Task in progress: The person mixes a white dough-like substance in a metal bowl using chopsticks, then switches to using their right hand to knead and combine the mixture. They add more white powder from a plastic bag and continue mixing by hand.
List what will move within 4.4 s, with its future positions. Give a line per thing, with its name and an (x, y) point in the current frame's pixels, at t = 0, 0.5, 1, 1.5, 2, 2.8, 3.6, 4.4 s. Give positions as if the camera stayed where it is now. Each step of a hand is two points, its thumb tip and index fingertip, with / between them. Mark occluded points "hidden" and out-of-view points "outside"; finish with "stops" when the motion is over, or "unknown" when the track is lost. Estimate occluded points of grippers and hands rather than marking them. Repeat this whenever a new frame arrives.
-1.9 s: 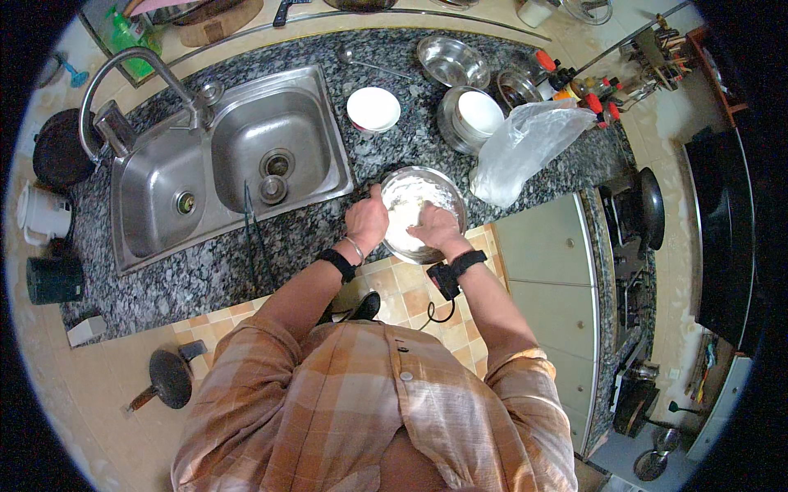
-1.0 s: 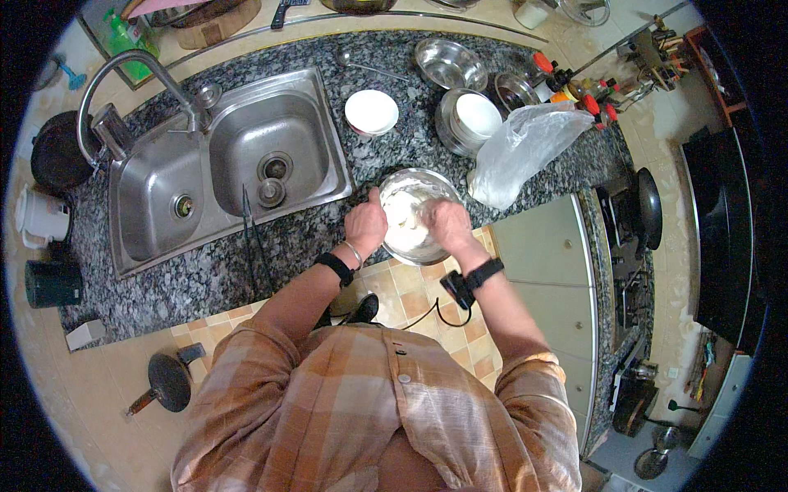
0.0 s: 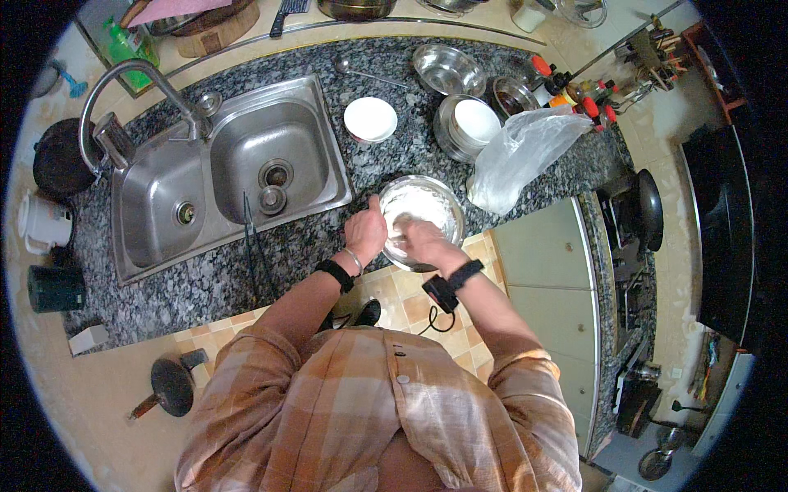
right hand: (404, 235)/(406, 229) (411, 229)/(429, 211) (399, 236)/(402, 227) (397, 218)/(406, 201) (404, 244)/(410, 231) (423, 225)/(432, 210) (418, 229)/(428, 210) (411, 238)/(415, 224)

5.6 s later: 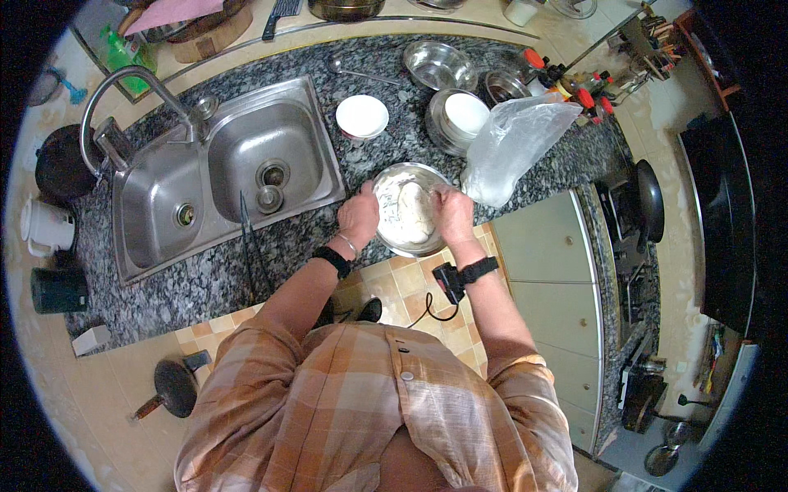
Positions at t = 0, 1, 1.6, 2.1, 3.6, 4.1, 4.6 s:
clear plastic flour bag: (511, 146) (511, 146) (495, 119) (506, 117) (475, 127) (481, 158) (496, 174)
left hand: (372, 198)/(369, 185) (520, 131)/(521, 101) (540, 148)/(543, 137) (540, 134)/(536, 135) (538, 114)/(537, 116) (493, 112)/(494, 111) (473, 129)/(470, 117)
right hand: (425, 209)/(429, 205) (478, 216)/(471, 213) (518, 259)/(513, 254) (525, 239)/(518, 236) (485, 203)/(478, 193) (569, 196)/(568, 189) (601, 194)/(600, 186)

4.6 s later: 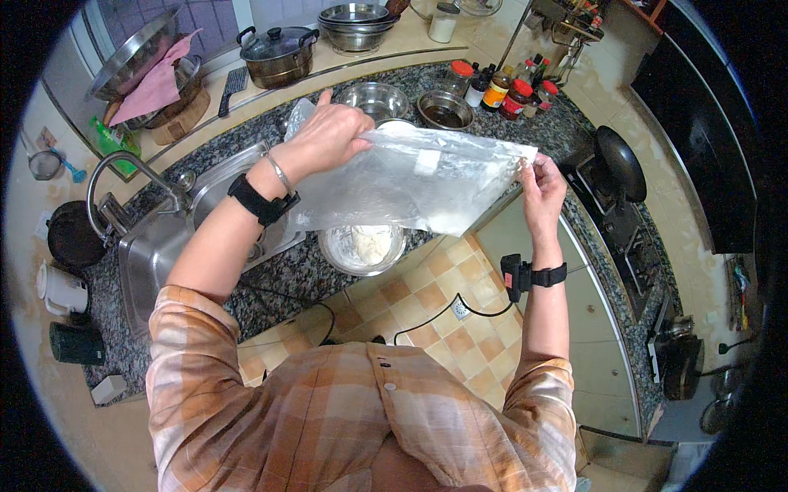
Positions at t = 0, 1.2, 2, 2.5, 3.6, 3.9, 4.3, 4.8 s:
clear plastic flour bag: (406, 178) (426, 189) (451, 186) (464, 181) (450, 200) (443, 192) (433, 188) (429, 183)
left hand: (368, 147)/(363, 138) (388, 162)/(385, 158) (469, 143)/(471, 140) (481, 141)/(481, 140) (406, 158)/(402, 158) (395, 155)/(395, 155) (387, 154)/(388, 151) (384, 153)/(380, 154)
right hand: (522, 163)/(521, 156) (545, 144)/(542, 140) (538, 236)/(528, 227) (481, 254)/(477, 242) (548, 203)/(548, 187) (540, 186)/(538, 167) (524, 168)/(519, 151) (510, 161)/(504, 151)

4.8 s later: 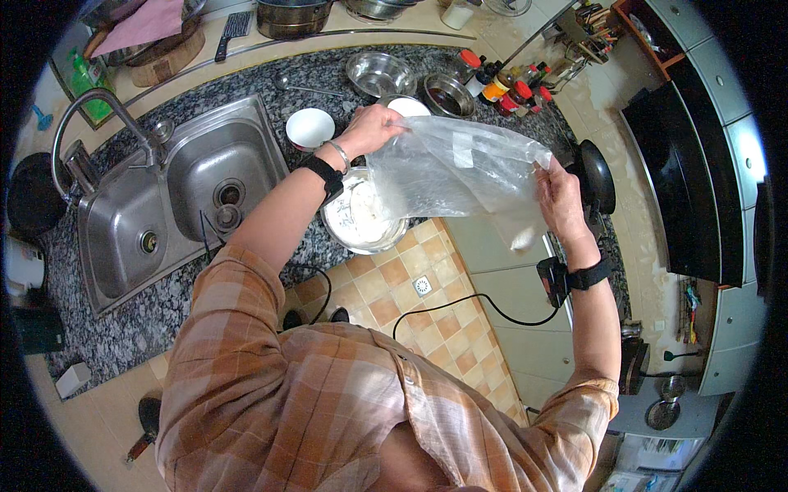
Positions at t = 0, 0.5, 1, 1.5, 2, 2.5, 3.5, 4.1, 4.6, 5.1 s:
clear plastic flour bag: (453, 171) (438, 175) (427, 179) (436, 179) (423, 177) (413, 182) (418, 189) (414, 187) (414, 188) (421, 195)
left hand: (405, 131)/(398, 131) (390, 135)/(387, 132) (387, 139)/(383, 136) (384, 138)/(384, 134) (349, 158)/(351, 134) (382, 244)/(384, 224) (385, 233)/(383, 208) (369, 235)/(360, 212) (466, 254)/(483, 264) (479, 269)/(485, 285)
right hand: (539, 170)/(533, 158) (519, 165)/(514, 158) (514, 159)/(514, 154) (519, 160)/(515, 153) (510, 161)/(505, 153) (496, 157)/(495, 160) (487, 175)/(482, 179) (485, 166)/(488, 181) (486, 166)/(487, 183) (497, 159)/(499, 177)

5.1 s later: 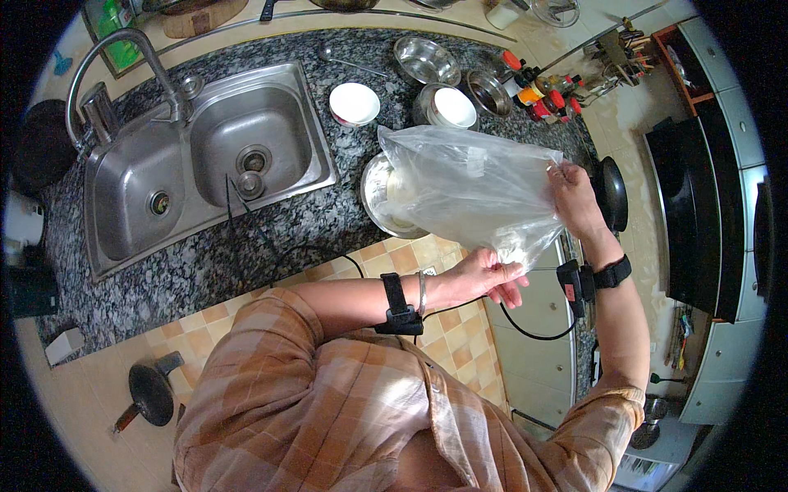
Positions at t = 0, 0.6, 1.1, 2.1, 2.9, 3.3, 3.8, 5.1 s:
clear plastic flour bag: (472, 188) (471, 190) (479, 192) (481, 193) (457, 159) (463, 161) (472, 154) (479, 143)
left hand: (521, 267)/(522, 283) (514, 272)/(515, 289) (447, 229)/(445, 243) (415, 186)/(412, 186) (443, 176)/(437, 174) (452, 171)/(448, 169) (462, 169)/(461, 169) (448, 140)/(441, 142)
right hand: (547, 166)/(544, 182) (549, 167)/(547, 180) (561, 183)/(554, 181) (560, 219)/(553, 218) (517, 155)/(515, 165) (528, 161)/(537, 170) (448, 190)/(458, 185) (522, 174)/(518, 183)

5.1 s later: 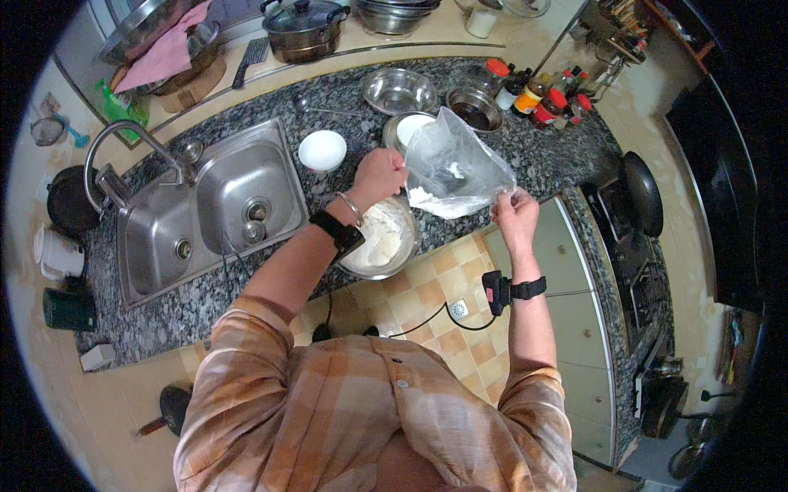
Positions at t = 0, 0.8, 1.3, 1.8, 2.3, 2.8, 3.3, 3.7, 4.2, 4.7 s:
clear plastic flour bag: (456, 166) (507, 133) (521, 121) (521, 132) (512, 137) (501, 133) (509, 139) stops
left hand: (406, 171)/(400, 175) (476, 83)/(470, 85) (498, 67)/(492, 70) (510, 79)/(505, 81) (489, 98)/(489, 100) (452, 87)/(453, 92) (410, 110)/(412, 115) (330, 222)/(318, 204) (344, 248)/(328, 225) (347, 245)/(331, 225)
right hand: (501, 193)/(500, 204) (573, 150)/(566, 163) (591, 132)/(580, 140) (588, 151)/(578, 155) (569, 166)/(559, 172) (547, 201)/(538, 194) (465, 208)/(453, 205) (378, 233)/(386, 214) (374, 247)/(371, 220) (376, 251)/(367, 238)

